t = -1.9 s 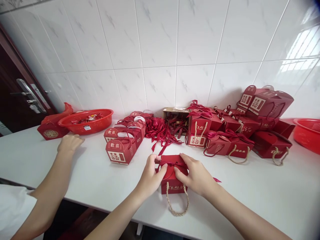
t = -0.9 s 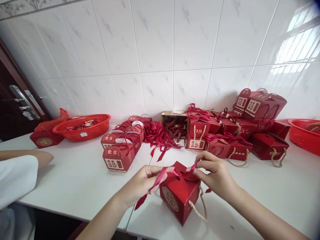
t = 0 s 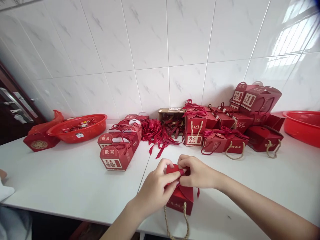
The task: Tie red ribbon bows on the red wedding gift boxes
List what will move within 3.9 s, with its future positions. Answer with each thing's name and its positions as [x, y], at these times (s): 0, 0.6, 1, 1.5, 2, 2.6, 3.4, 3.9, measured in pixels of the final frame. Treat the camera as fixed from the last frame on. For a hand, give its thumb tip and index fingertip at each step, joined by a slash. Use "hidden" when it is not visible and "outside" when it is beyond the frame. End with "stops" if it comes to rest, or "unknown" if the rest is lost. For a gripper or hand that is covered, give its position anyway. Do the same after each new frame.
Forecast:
red gift box with gold rope handle: [180, 193] [180, 192] [178, 189] [176, 186] [174, 184] [227, 145] [218, 130] [214, 129]
red satin ribbon: [181, 173] [179, 176] [177, 176] [174, 174] [173, 173] [225, 133] [219, 115] [217, 117]
left hand: [174, 179]/[183, 178] [173, 175]/[177, 177] [164, 173]/[163, 180] [165, 168]/[160, 167] [160, 167]/[161, 164] [174, 171]/[171, 163] [178, 176]/[175, 165] [162, 155]/[161, 152]
right hand: [182, 181]/[187, 177] [187, 178]/[190, 176] [193, 176]/[196, 177] [194, 184]/[197, 187] [193, 180]/[191, 179] [229, 155]/[227, 134] [219, 129]/[233, 112] [181, 157]/[178, 140]

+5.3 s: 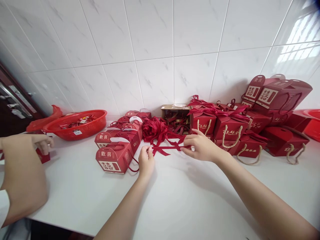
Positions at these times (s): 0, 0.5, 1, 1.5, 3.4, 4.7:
red satin ribbon: [167, 147] [182, 135] [270, 123] [287, 181] [140, 193] [148, 206]
long red satin ribbon: hidden hidden [158, 151] [188, 158] [190, 161] [190, 161]
left hand: [149, 148]/[151, 150] [141, 147]/[140, 147] [138, 146]/[137, 147] [161, 152]/[159, 148] [145, 190]/[148, 208] unknown
right hand: [183, 149]/[188, 152] [201, 130]/[207, 136] [291, 91]/[292, 100] [263, 148]/[264, 167] unknown

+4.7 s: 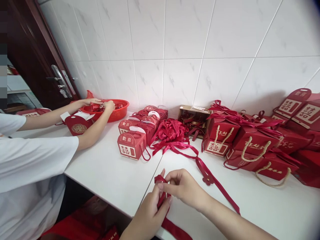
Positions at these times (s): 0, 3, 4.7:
red gift box with red rope handles: [132, 144] [186, 196] hidden
red satin ribbon: [162, 190] hidden [254, 194]

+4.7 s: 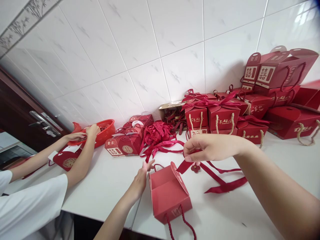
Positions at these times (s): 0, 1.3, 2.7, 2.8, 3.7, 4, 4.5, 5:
red gift box with red rope handles: hidden [169, 196] [167, 197] [167, 198] [167, 202] [168, 203] [170, 200] [167, 201]
red satin ribbon: [210, 173] [184, 178] [153, 176] [152, 178] [156, 192] [157, 191] [161, 190] [166, 186]
right hand: [187, 160]/[194, 165] [165, 171]/[162, 166] [150, 165]/[157, 175] [149, 171]/[156, 179] [159, 184]/[163, 192] [157, 181]/[162, 190] [154, 175]/[155, 176] [177, 175]/[186, 182]

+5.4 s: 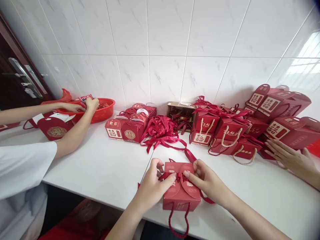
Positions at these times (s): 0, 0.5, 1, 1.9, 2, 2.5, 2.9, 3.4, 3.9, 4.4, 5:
red gift box with red rope handles: [181, 187] [181, 186] [180, 185] [181, 186] [181, 188] [187, 202] [190, 214] [194, 216] [191, 212] [187, 203] [181, 189]
red satin ribbon: [180, 177] [180, 178] [180, 175] [181, 171] [181, 171] [186, 180] [203, 173] [200, 132] [187, 152] [189, 154] [179, 174]
right hand: [185, 171]/[195, 175] [198, 175]/[209, 176] [202, 170]/[212, 173] [214, 168]/[215, 172] [216, 168]/[217, 170] [234, 137]/[231, 137] [220, 116]/[220, 129] [199, 121]/[198, 123] [205, 146]/[188, 148] [228, 148]/[220, 148] [211, 167]/[204, 161]

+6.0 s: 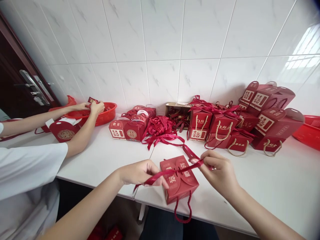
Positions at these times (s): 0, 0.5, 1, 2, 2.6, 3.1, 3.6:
red gift box with red rope handles: [178, 179] [181, 194] [178, 190] [173, 187] [173, 189] [174, 191] [175, 192]
red satin ribbon: [178, 171] [180, 171] [176, 174] [174, 176] [167, 169] [167, 173] [167, 175]
left hand: [164, 182]/[163, 188] [170, 177]/[187, 170] [165, 167]/[168, 169] [157, 167]/[156, 163] [163, 171]/[165, 169] [161, 177]/[162, 171] [156, 178]/[153, 177]
right hand: [196, 161]/[206, 174] [181, 179]/[186, 178] [190, 181]/[196, 183] [198, 190]/[203, 186] [174, 173]/[171, 175] [176, 175]/[175, 180] [176, 174]/[175, 179]

